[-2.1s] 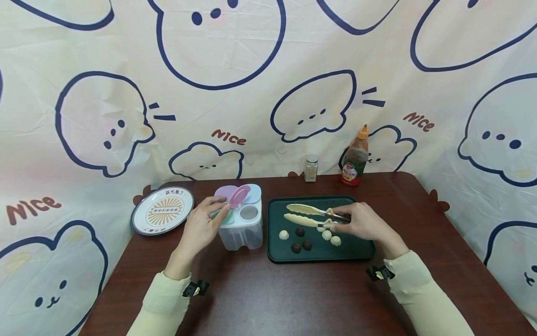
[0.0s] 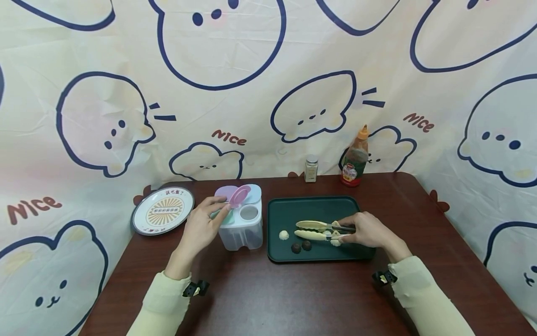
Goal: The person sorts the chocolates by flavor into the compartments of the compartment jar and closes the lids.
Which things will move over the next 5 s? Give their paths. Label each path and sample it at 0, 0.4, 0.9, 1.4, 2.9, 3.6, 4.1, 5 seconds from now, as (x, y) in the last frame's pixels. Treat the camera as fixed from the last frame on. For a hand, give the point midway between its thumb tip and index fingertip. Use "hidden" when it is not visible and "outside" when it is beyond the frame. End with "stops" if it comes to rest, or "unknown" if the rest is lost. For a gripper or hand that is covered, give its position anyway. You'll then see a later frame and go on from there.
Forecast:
cream-tipped metal tongs: (336, 231) (335, 232) (335, 229) (332, 220) (299, 211) (297, 212) (313, 212) (340, 225)
dark chocolate ball: (300, 231) (300, 231) (299, 226) (294, 214) (256, 203) hidden hidden hidden
right hand: (331, 233) (331, 233) (331, 231) (329, 222) (294, 214) (291, 215) (308, 214) (336, 228)

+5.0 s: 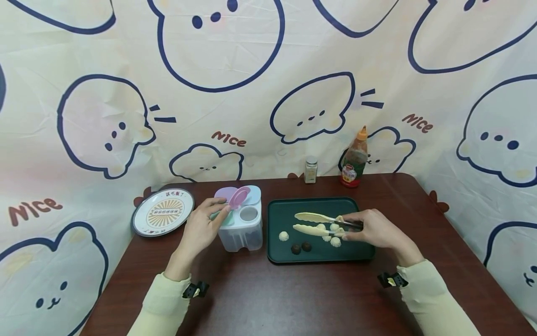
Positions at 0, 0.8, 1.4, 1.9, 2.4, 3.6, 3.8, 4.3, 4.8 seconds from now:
cream-tipped metal tongs: (340, 226) (346, 239) (345, 243) (345, 242) (344, 235) (318, 212) (309, 212) (295, 214) (296, 214)
dark chocolate ball: (306, 246) (306, 246) (306, 246) (306, 243) (304, 232) (274, 202) (264, 202) (249, 209) hidden
right hand: (336, 228) (341, 241) (340, 245) (340, 244) (339, 237) (313, 215) (304, 215) (290, 216) (291, 216)

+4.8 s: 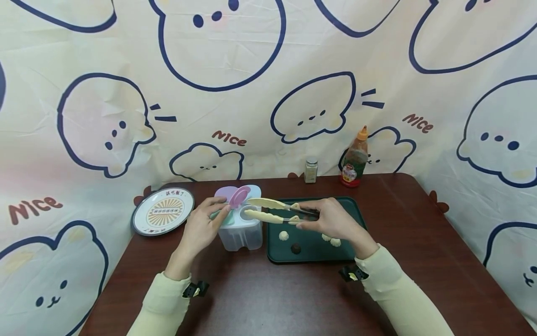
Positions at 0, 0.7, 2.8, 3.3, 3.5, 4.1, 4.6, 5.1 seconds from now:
cream-tipped metal tongs: (296, 214) (322, 216) (335, 242) (335, 235) (334, 234) (326, 218) (313, 212) (299, 210)
dark chocolate ball: (295, 248) (295, 248) (296, 246) (294, 237) (292, 234) (282, 214) (269, 203) (255, 204)
right hand: (291, 215) (317, 218) (329, 245) (330, 239) (328, 237) (322, 221) (309, 214) (294, 212)

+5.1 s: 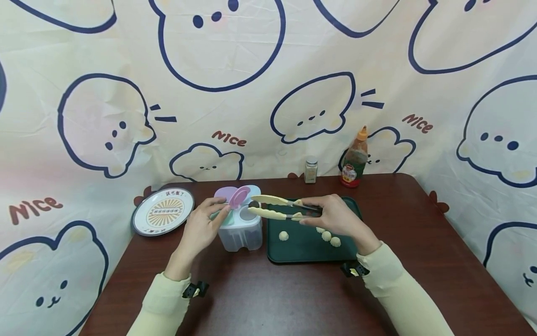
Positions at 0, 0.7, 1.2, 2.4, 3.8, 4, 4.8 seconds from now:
cream-tipped metal tongs: (299, 210) (294, 212) (304, 209) (356, 204) (391, 210) (393, 211) (393, 217)
right hand: (294, 212) (290, 213) (300, 211) (350, 206) (388, 210) (390, 213) (391, 220)

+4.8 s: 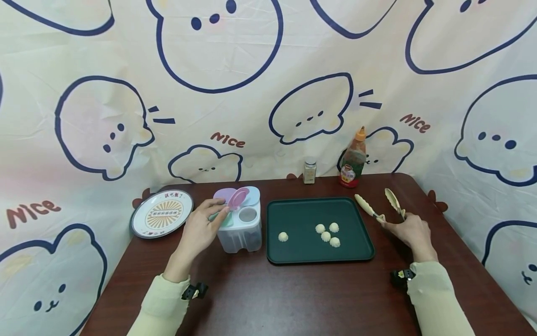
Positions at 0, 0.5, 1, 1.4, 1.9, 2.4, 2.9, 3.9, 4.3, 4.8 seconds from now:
right hand: (390, 220) (389, 223) (392, 218) (391, 209) (376, 204) (354, 201) (335, 201) (290, 206) (278, 205) (263, 200)

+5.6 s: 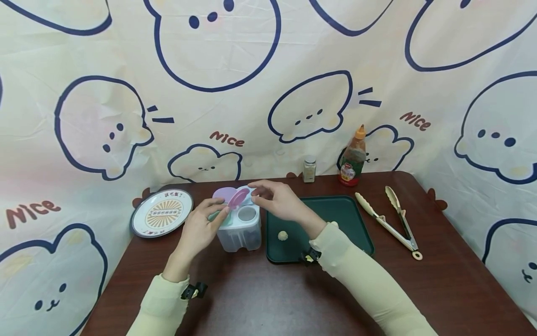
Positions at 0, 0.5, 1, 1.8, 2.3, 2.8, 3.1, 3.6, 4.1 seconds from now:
pink jar lid: (238, 197) (239, 198) (241, 201) (244, 212) stops
right hand: (245, 193) (241, 192) (244, 194) (250, 208) (248, 212) stops

